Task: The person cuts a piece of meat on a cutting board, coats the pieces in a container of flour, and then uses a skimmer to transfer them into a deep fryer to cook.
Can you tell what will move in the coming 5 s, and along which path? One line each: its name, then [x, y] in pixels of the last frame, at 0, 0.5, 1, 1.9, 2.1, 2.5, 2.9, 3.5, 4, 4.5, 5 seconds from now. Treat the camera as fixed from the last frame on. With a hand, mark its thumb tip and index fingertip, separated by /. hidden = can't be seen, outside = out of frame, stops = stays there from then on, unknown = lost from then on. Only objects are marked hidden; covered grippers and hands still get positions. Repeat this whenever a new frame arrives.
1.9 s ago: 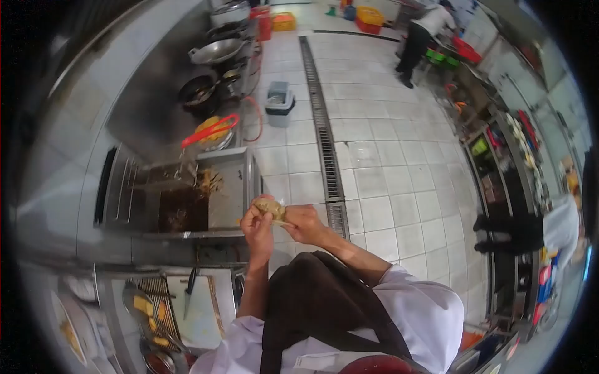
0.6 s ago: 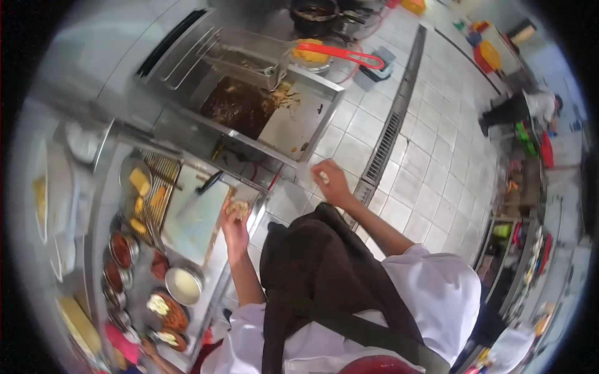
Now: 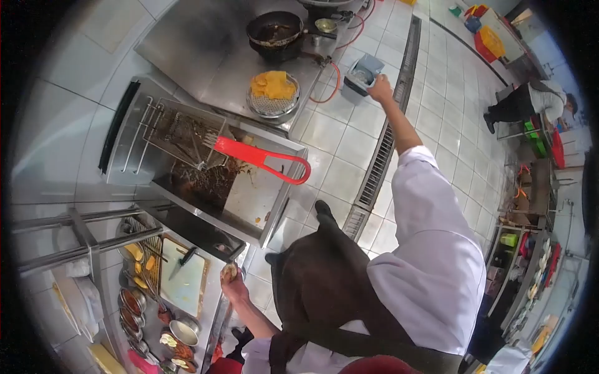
piece of meat: [229, 272] [218, 301] [186, 285] [185, 286] [185, 287] [185, 284] [185, 284] [184, 286] [184, 286] [184, 286] [183, 290]
black-handled kitchen knife: [182, 263] [182, 263] [177, 267] [190, 281] [191, 282] [192, 281] [192, 278] [193, 279] [197, 277] [195, 276] [190, 277]
left hand: [227, 270]/[225, 264] [215, 297]/[207, 298] [185, 286]/[177, 284] [186, 288]/[182, 288] [185, 288]/[181, 288] [185, 286]/[182, 285] [185, 287]/[182, 284] [176, 268]/[174, 263] [175, 269]/[172, 262] [171, 271]/[169, 267] [184, 295]/[176, 293]
right hand: [368, 89]/[374, 77] [330, 213]/[331, 211] [182, 263]/[175, 259] [202, 287]/[199, 283] [204, 290]/[202, 285] [201, 288]/[200, 284] [200, 284]/[200, 281] [197, 285]/[197, 281] [201, 284]/[201, 280] [200, 282]/[198, 278] [197, 286]/[197, 281]

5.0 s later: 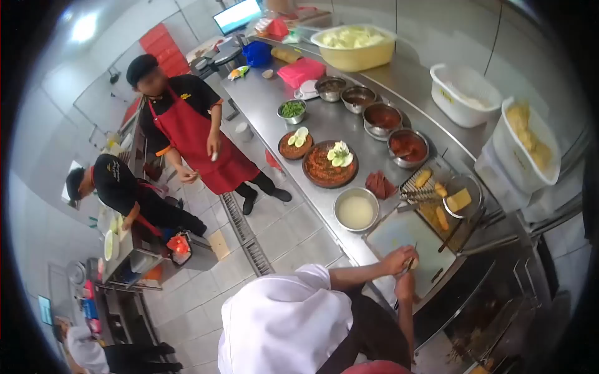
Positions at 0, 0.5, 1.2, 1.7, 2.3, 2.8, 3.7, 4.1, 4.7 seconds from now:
piece of meat: [412, 264] [411, 264] [412, 260] [409, 262] [408, 262] [409, 263] [400, 247] stops
black-handled kitchen knife: [410, 264] [409, 266] [407, 266] [406, 266] [403, 269] [404, 270] [404, 257] [403, 254] [400, 272]
left hand: [407, 260]/[415, 255] [407, 263]/[414, 257] [408, 256]/[411, 250] [411, 254]/[410, 250] [411, 252]/[409, 248] [405, 233]/[405, 236] [400, 247]/[404, 243] stops
right hand: [401, 272]/[404, 271] [403, 276]/[406, 275] [398, 274]/[401, 271] [397, 275]/[403, 272] [397, 277]/[399, 276] [394, 286]/[396, 283] [402, 273]/[403, 271] [400, 269]/[401, 268] [396, 287]/[398, 287]

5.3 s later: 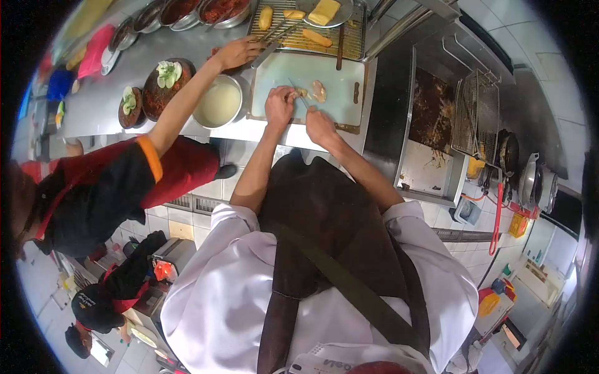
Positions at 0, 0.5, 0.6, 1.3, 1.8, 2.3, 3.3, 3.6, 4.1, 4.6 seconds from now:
black-handled kitchen knife: [302, 98] [302, 98] [303, 100] [306, 109] [310, 114] [316, 124] [307, 103] stops
left hand: [292, 93]/[292, 88] [295, 93]/[294, 88] [301, 76]/[299, 74] [342, 31]/[339, 30] [345, 23]/[339, 17] [296, 95]/[296, 89] stops
right hand: [312, 117]/[314, 114] [310, 114]/[312, 111] [311, 116]/[312, 113] [313, 125]/[314, 121] [318, 135]/[319, 129] [321, 148]/[326, 142] [315, 124]/[315, 119] stops

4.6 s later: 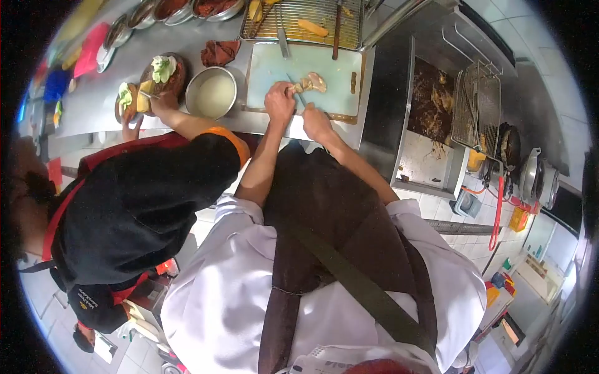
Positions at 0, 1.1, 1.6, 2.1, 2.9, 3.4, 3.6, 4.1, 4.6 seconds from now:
piece of meat: [296, 88] [296, 87] [295, 86] [294, 86] [295, 86] [303, 84] [298, 84] [311, 82] [313, 82]
black-handled kitchen knife: [300, 96] [296, 94] [296, 92] [296, 92] [297, 92] [298, 93] [309, 92] [330, 94] [330, 103]
left hand: [290, 87]/[290, 83] [289, 88]/[287, 85] [290, 87]/[287, 84] [290, 85]/[288, 83] [291, 85]/[288, 83] [292, 85]/[289, 80] [296, 85]/[294, 78] [294, 83]/[288, 76] [303, 87]/[302, 77]
right hand: [309, 113]/[311, 110] [307, 113]/[308, 109] [307, 109]/[308, 106] [304, 106]/[306, 105] [307, 108]/[308, 105] [297, 110]/[303, 107] [305, 107]/[310, 105] [329, 112]/[335, 111] [330, 118]/[335, 116]

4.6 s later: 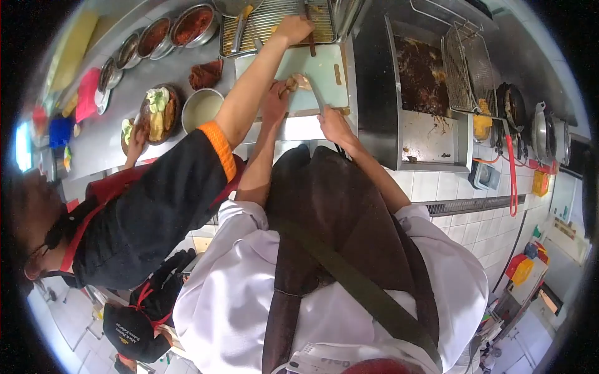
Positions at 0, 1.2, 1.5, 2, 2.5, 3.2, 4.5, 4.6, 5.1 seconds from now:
piece of meat: [297, 82] [310, 78] [317, 77] [314, 86] [316, 84] [314, 86] stops
black-handled kitchen knife: [317, 99] [331, 96] [343, 92] [346, 101] [334, 100] [320, 92] [319, 98] [320, 99] [327, 112]
left hand: [288, 89]/[285, 80] [305, 76]/[309, 69] [316, 78]/[314, 68] [315, 78]/[316, 72] [314, 83]/[315, 79] [312, 83]/[312, 80] stops
right hand: [320, 113]/[326, 111] [334, 113]/[340, 110] [343, 112]/[350, 111] [344, 119]/[351, 118] [333, 118]/[339, 120] [327, 113]/[328, 110] [322, 115]/[324, 111] [321, 119]/[324, 114] [327, 135]/[333, 129]

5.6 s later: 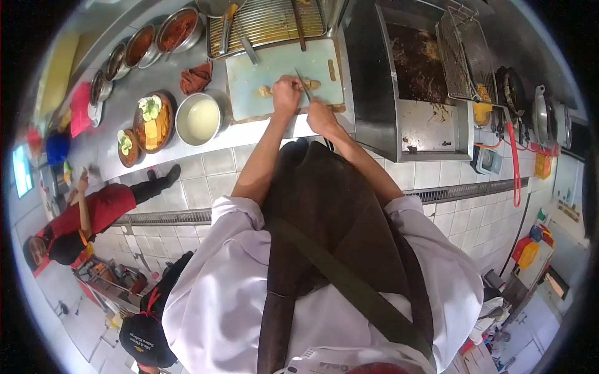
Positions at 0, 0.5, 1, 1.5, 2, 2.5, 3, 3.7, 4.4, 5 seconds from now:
piece of meat: [306, 84] [304, 83] [306, 84] [305, 83] [291, 85] [287, 86] [289, 86] [283, 87] stops
black-handled kitchen knife: [305, 90] [305, 91] [305, 89] [312, 104] [323, 107] [291, 103] [322, 97] [319, 69] [324, 76] [324, 76]
left hand: [297, 81]/[297, 79] [297, 83]/[297, 81] [296, 84]/[297, 78] [296, 85]/[296, 78] [268, 89]/[268, 80] [258, 100]/[254, 95] [266, 96]/[264, 91] [264, 93]/[262, 85] [265, 90]/[262, 79] [273, 85]/[274, 77]
right hand: [314, 109]/[314, 105] [313, 104]/[315, 101] [313, 105]/[316, 95] [317, 124]/[325, 113] [328, 125]/[335, 123] [299, 120]/[304, 114] [324, 118]/[330, 106] [331, 84]/[333, 73] [309, 96]/[310, 81] [292, 86]/[292, 76]

